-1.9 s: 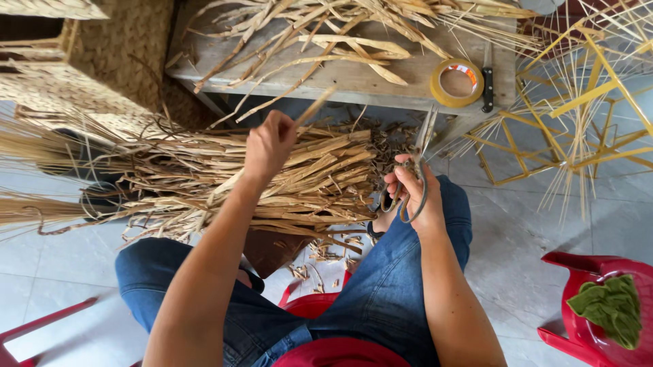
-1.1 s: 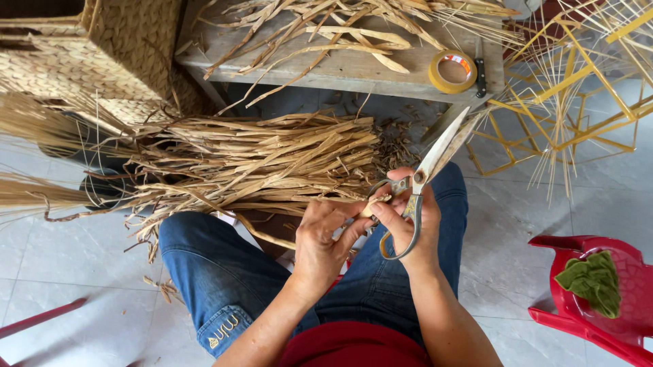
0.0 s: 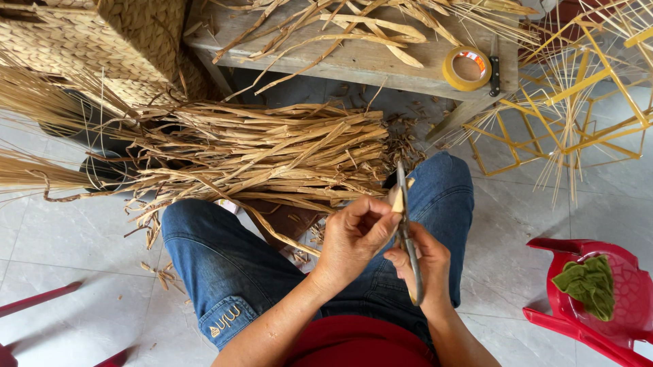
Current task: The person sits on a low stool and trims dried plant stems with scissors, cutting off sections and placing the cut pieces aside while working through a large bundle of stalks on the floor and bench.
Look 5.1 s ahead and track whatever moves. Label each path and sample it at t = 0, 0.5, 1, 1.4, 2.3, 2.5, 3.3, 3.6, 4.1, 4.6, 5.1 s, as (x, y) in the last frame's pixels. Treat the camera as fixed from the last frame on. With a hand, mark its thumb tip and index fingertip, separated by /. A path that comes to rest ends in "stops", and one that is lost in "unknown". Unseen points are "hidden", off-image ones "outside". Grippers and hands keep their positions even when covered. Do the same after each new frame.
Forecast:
large metal scissors: (404, 219) (492, 210) (612, 225) (506, 213) (434, 195) (393, 232) outside (376, 130) (421, 143) (408, 134) (390, 139)
dried plant stem: (311, 251) (370, 228) (419, 231) (403, 252) (380, 228) (351, 212) outside outside hidden hidden hidden
dried plant stem: hidden hidden hidden hidden hidden hidden hidden hidden (346, 168) (336, 191) (335, 190)
left hand: (395, 217)/(391, 217) (429, 256)/(424, 252) (342, 190)/(355, 186) (397, 213)/(401, 202) (344, 169)/(352, 165) (291, 156)/(305, 151) (307, 168)/(301, 154) (314, 159)/(305, 148) (342, 178)/(335, 176) (355, 205)/(353, 199) (359, 201)/(353, 195)
right hand: (386, 249)/(396, 222) (453, 216)/(469, 194) (578, 217)/(602, 211) (488, 234)/(504, 200) (432, 224)/(434, 196) (398, 247)/(398, 227) outside (366, 144)/(368, 129) (401, 158)/(409, 139) (382, 156)/(395, 131) (363, 162)/(376, 136)

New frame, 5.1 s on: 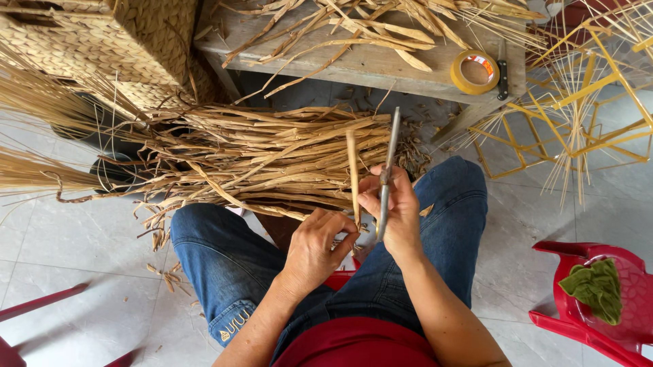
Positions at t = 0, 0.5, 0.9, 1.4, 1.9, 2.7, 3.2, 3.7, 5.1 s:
large metal scissors: (387, 175) (381, 186) (359, 206) (375, 207) (382, 217) (457, 210) (562, 233) (610, 243) (433, 220)
dried plant stem: (332, 224) (315, 211) (333, 237) (338, 239) (345, 250) (351, 209) (421, 195) (391, 245) (394, 254)
left hand: (355, 236)/(349, 231) (356, 214)/(346, 205) (346, 196)/(353, 181) (350, 198)/(353, 191) (366, 206)/(367, 201) (402, 234)/(399, 229) (290, 170)/(299, 165) (344, 193)/(360, 203) (361, 203)/(370, 213)
right hand: (360, 196)/(373, 172) (357, 204)/(367, 183) (344, 236)/(347, 205) (359, 244)/(372, 200) (362, 243)/(379, 210) (421, 216)/(434, 198) (531, 214)/(555, 204) (571, 237)/(607, 229) (420, 255)/(428, 221)

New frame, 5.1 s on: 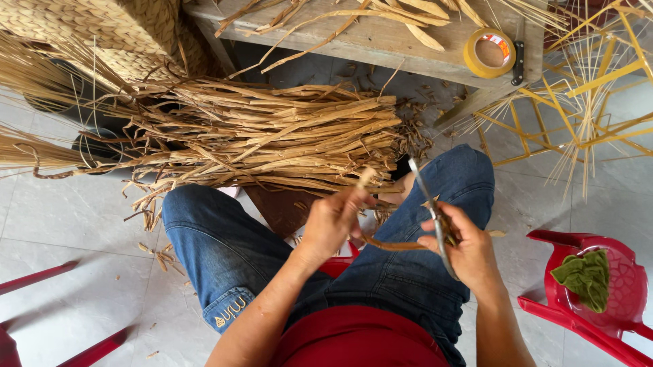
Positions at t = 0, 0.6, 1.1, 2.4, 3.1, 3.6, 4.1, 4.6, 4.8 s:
large metal scissors: (433, 209) (379, 190) hidden (452, 166) (395, 203) (400, 209) (454, 212) (607, 239) (592, 240)
dried plant stem: (393, 246) (337, 205) hidden hidden hidden hidden hidden hidden hidden
dried plant stem: hidden hidden hidden (348, 213) (295, 221) (311, 225) (333, 219) (444, 209) (425, 233)
left hand: (360, 192)/(369, 202) (214, 180)/(238, 168) (278, 178)/(274, 167) (359, 215)/(346, 190) (363, 198)/(373, 191) (387, 200)/(393, 200) (416, 224)/(422, 215) (346, 179)/(363, 173) (319, 167)/(333, 159)
right hand: (419, 245)/(428, 210) (397, 207)/(391, 176) unknown

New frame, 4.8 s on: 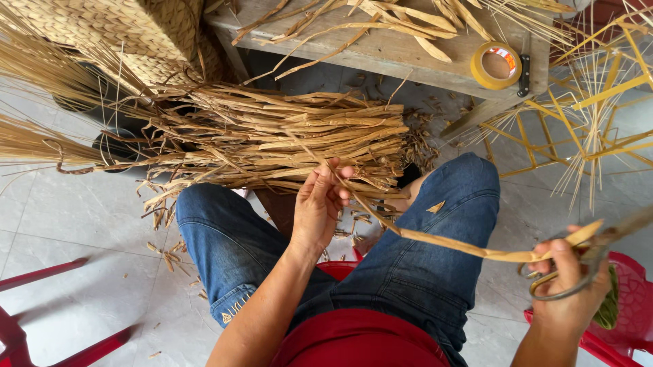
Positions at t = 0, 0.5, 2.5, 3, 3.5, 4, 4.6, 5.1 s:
large metal scissors: (597, 250) (473, 227) (468, 2) (406, 115) (430, 146) (432, 160) (460, 165) (431, 189)
dried plant stem: (428, 239) (385, 243) (328, 3) hidden hidden hidden hidden hidden
dried plant stem: hidden hidden hidden hidden hidden hidden (350, 197) (312, 216)
left hand: (325, 171)/(339, 164) (375, 202)/(380, 193) (406, 329)/(410, 318) unknown
right hand: (554, 245)/(567, 235) (462, 256)/(478, 218) (457, 15)/(454, 3) (398, 132)/(408, 107) (413, 158)/(422, 139) (415, 168)/(423, 153) (425, 176)/(439, 158) (395, 206)/(415, 175)

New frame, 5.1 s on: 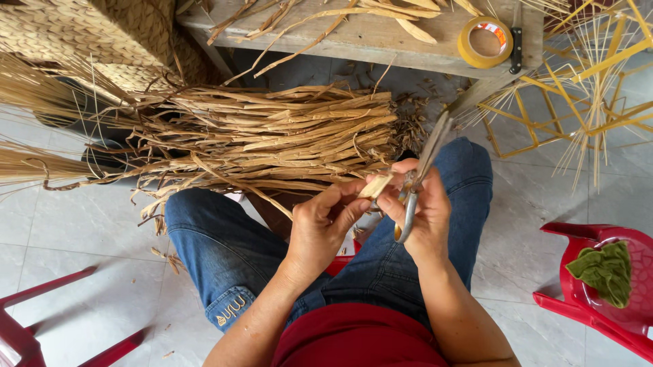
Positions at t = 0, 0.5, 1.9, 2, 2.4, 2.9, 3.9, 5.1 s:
large metal scissors: (416, 181) (377, 214) (373, 218) (373, 216) (416, 201) (595, 228) (448, 217) (398, 163)
dried plant stem: (296, 217) (339, 246) (334, 252) (335, 252) (308, 231) (430, 215) (398, 284) hidden
left hand: (367, 203)/(364, 186) (347, 203)/(348, 185) (350, 203)/(350, 198) (352, 204)/(353, 200) (389, 233)/(384, 221) (318, 177)/(334, 172) (369, 218)/(373, 216) (286, 197)/(285, 189)
right hand: (380, 201)/(399, 168) (358, 254)/(370, 200) (353, 246)/(367, 209) (358, 243)/(369, 212) (384, 224)/(394, 196) (536, 222)/(554, 202) (432, 238)/(440, 211) unknown

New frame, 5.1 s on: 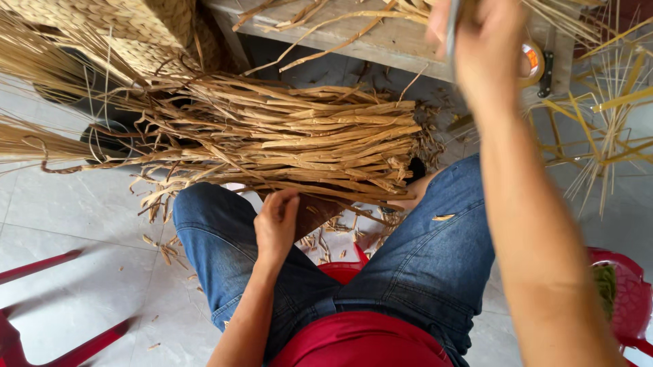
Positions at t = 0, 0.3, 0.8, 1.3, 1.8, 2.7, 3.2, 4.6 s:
large metal scissors: (415, 173) (404, 159) (467, 183) (508, 207) (460, 197) (415, 222) (498, 217) (596, 254)
dried plant stem: hidden hidden (319, 178) (354, 197) (324, 214) (332, 223) (367, 206) (391, 250)
left hand: (296, 197)/(294, 189) (331, 196)/(332, 184) (309, 179)/(304, 173) (351, 197)/(349, 184) (401, 212)/(398, 198) (411, 217)/(408, 215) (436, 251)/(438, 237) (368, 203)/(374, 202)

